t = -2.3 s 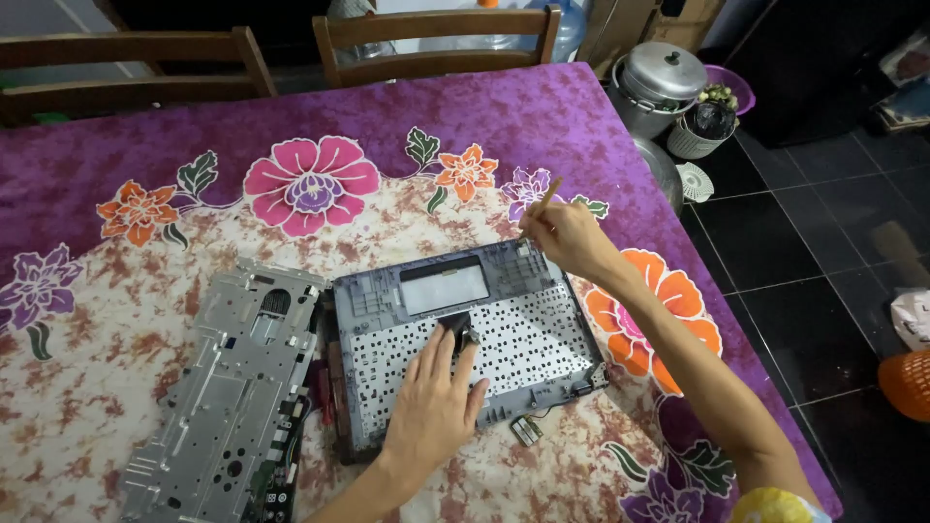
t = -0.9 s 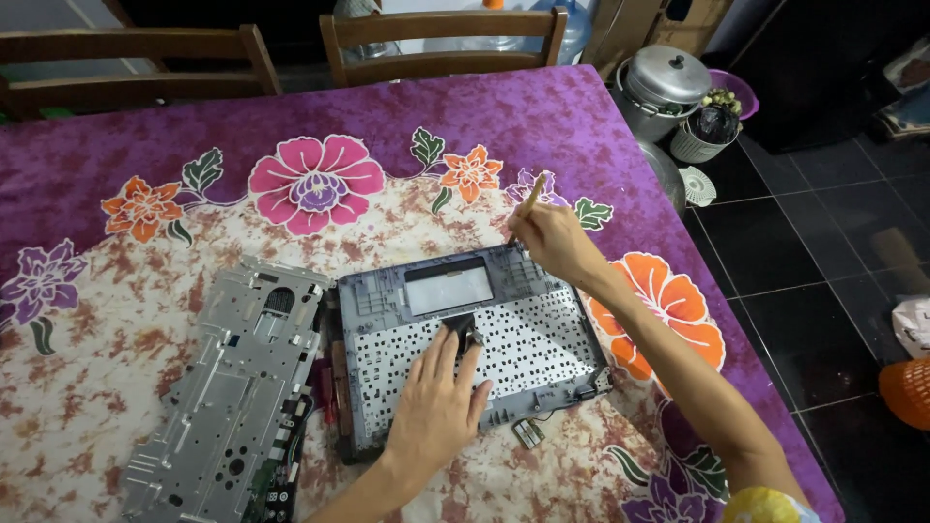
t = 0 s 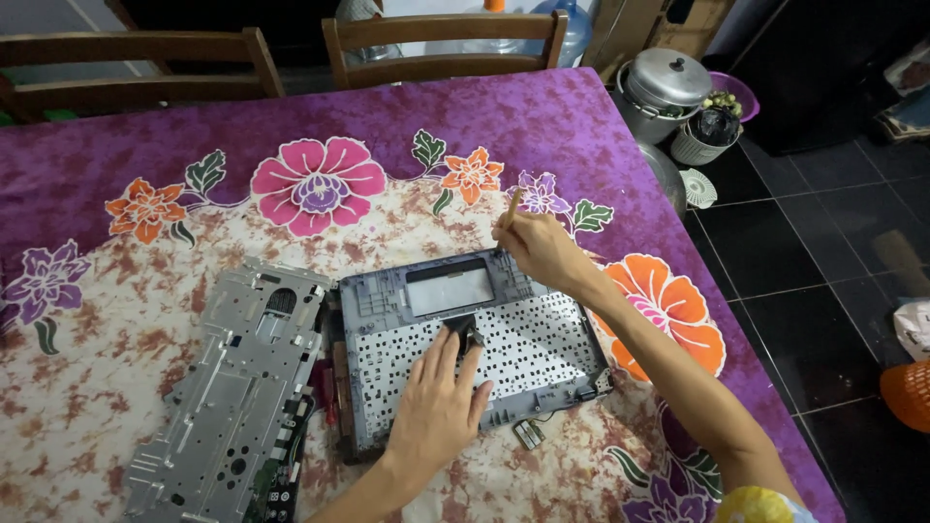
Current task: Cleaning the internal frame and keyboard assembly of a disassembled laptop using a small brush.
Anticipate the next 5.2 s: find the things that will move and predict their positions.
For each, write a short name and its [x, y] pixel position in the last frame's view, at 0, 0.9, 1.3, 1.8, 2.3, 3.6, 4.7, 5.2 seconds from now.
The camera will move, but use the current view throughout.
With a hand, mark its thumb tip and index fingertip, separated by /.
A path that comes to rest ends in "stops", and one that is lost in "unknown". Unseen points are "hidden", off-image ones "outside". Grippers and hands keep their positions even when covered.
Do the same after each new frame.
small wooden-handled brush: [509, 221] [530, 212] [543, 210] [548, 208] [555, 217] [525, 225] [535, 237] [556, 236]
right hand: [496, 231]/[503, 246] [522, 226]/[520, 243] [531, 225]/[536, 245] [538, 221]/[543, 242] [545, 227]/[552, 249] [511, 237]/[528, 262] [520, 248]/[523, 260] [536, 251]/[537, 263]

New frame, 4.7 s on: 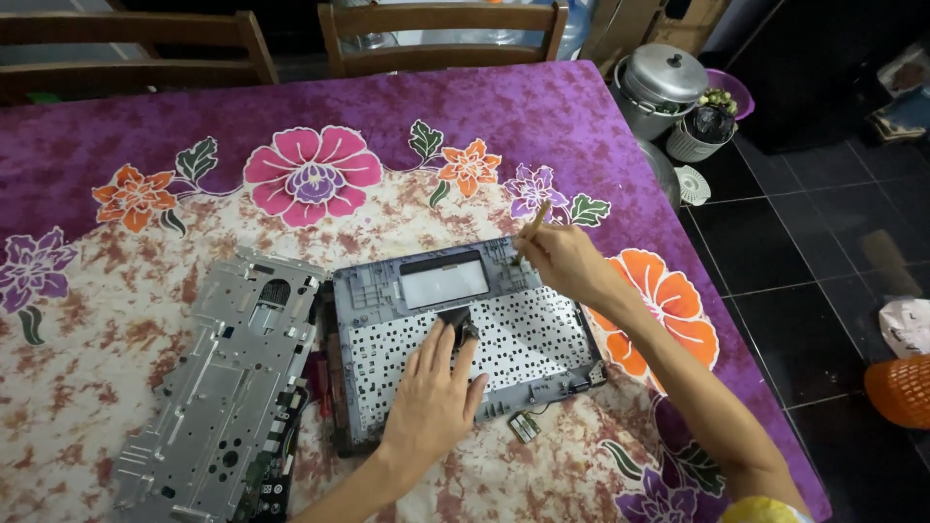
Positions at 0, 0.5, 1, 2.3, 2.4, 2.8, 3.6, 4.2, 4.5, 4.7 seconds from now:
small wooden-handled brush: [532, 231] [553, 230] [548, 234] [527, 242] [525, 244] [537, 246] [533, 248] [521, 248] [519, 245] [529, 253]
right hand: [517, 242]/[520, 254] [533, 245]/[534, 257] [534, 246]/[538, 261] [508, 257]/[514, 271] [506, 257]/[508, 267] [519, 260]/[522, 275] [520, 262]/[524, 279] [504, 259]/[503, 270] [502, 261]/[502, 275] [521, 272]/[523, 288]

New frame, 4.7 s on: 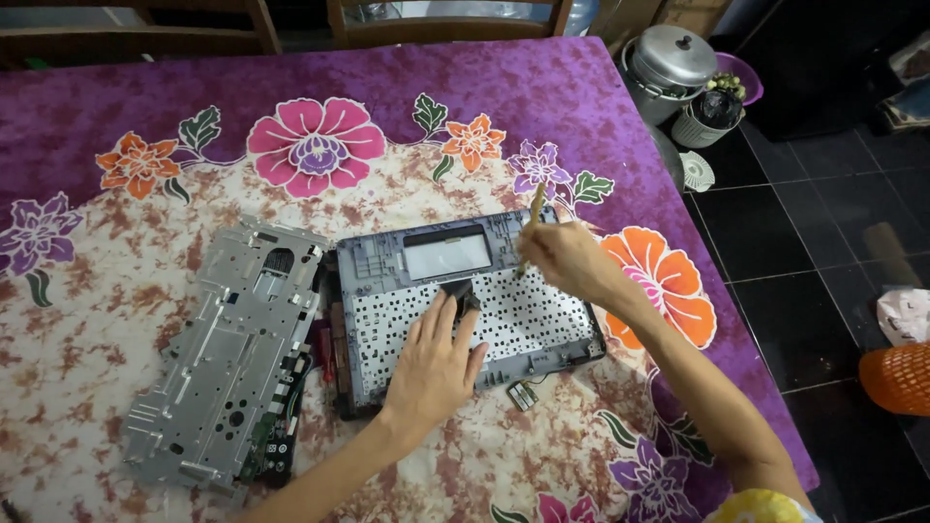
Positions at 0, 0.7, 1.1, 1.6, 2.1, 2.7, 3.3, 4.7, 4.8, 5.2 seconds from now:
small wooden-handled brush: [532, 225] [594, 222] [591, 216] [593, 233] [591, 241] [582, 263] [580, 274] [602, 285] [607, 270] [589, 255]
right hand: [523, 244]/[524, 260] [573, 244]/[579, 258] [573, 229]/[575, 245] [582, 250]/[578, 265] [572, 260]/[580, 280] [580, 283]/[587, 306] [576, 299]/[589, 318] [581, 305]/[588, 312] [582, 286]/[581, 298] [564, 276]/[572, 291]

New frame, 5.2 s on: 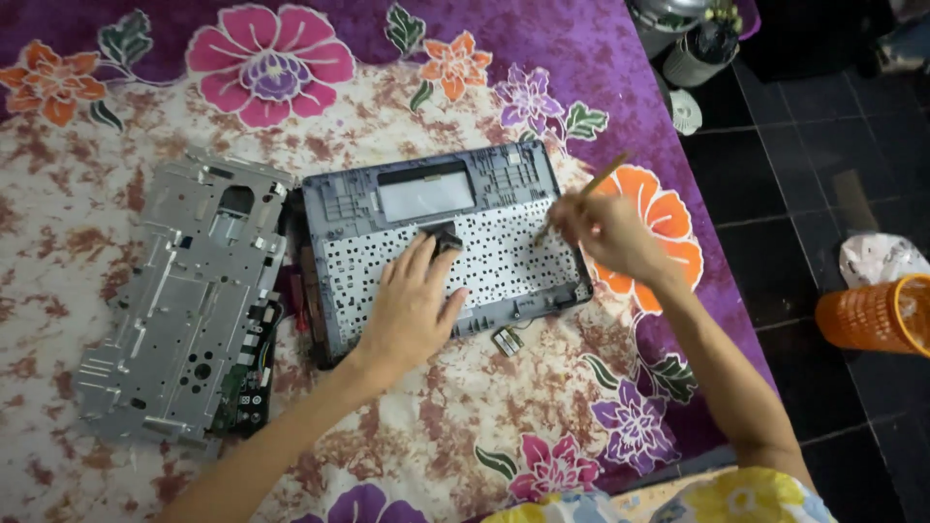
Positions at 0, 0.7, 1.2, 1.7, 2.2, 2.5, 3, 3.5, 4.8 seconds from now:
small wooden-handled brush: [583, 195] [569, 181] [504, 234] [483, 211] [410, 257] [381, 259] [372, 249] [372, 255] [368, 241]
black keyboard ribbon cable: [442, 237] [436, 202] [439, 204] [444, 200] [442, 197] stops
left hand: [468, 289]/[459, 253] [418, 226]/[427, 208] [415, 220]/[429, 207] [437, 206]/[434, 190] [435, 200]/[439, 181] [436, 200]/[437, 185] [434, 200]/[434, 192] stops
right hand: [554, 218]/[562, 234] [537, 202]/[527, 219] [481, 261]/[468, 278] [445, 234]/[439, 243] [378, 286]/[369, 292] [349, 287]/[340, 292] [345, 274]/[342, 284] [343, 281]/[343, 292] [341, 274]/[344, 286]

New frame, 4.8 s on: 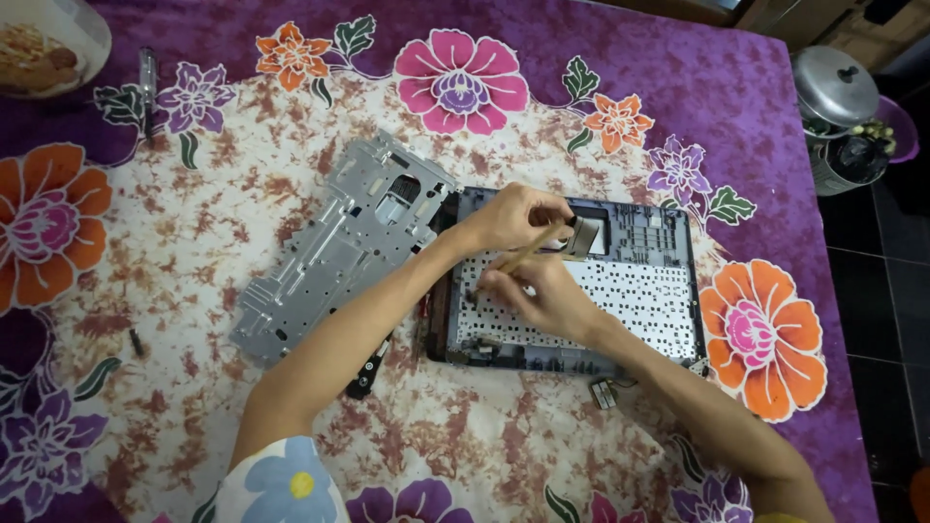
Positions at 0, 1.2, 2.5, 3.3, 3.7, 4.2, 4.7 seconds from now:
small wooden-handled brush: [520, 257] [539, 240] [528, 240] [517, 272] [527, 270] [540, 257] [547, 263]
left hand: [572, 231]/[572, 227] [566, 209]/[571, 204] stops
right hand: [489, 278]/[483, 289] [503, 249]/[498, 264] [507, 261]/[505, 281] [492, 301]/[490, 316] [506, 292]/[500, 305] [516, 283]/[513, 297] [511, 286]/[510, 296]

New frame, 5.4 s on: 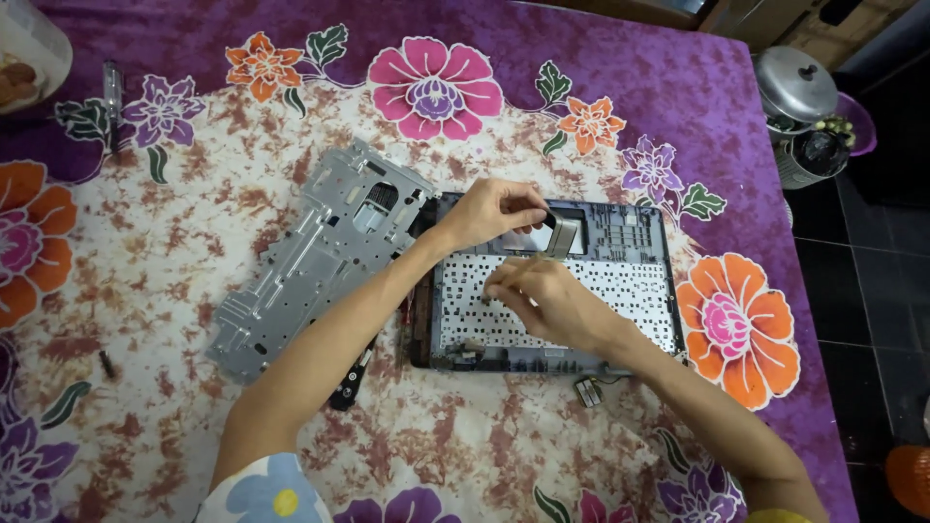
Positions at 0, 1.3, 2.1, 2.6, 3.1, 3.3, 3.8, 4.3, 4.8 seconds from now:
small wooden-handled brush: [520, 273] [527, 243] [554, 248] [541, 240] [542, 236] [546, 241] [548, 234] [546, 245] [542, 239]
black keyboard ribbon cable: [561, 234] [561, 227] [562, 227] [554, 220] stops
right hand: [487, 289]/[501, 313] [510, 260]/[512, 272] [518, 255]/[516, 263] [526, 251]/[524, 256] [526, 249]/[527, 258] [525, 252]/[526, 263] [543, 250]/[544, 264] [525, 252]/[528, 265] [527, 253]/[530, 263]

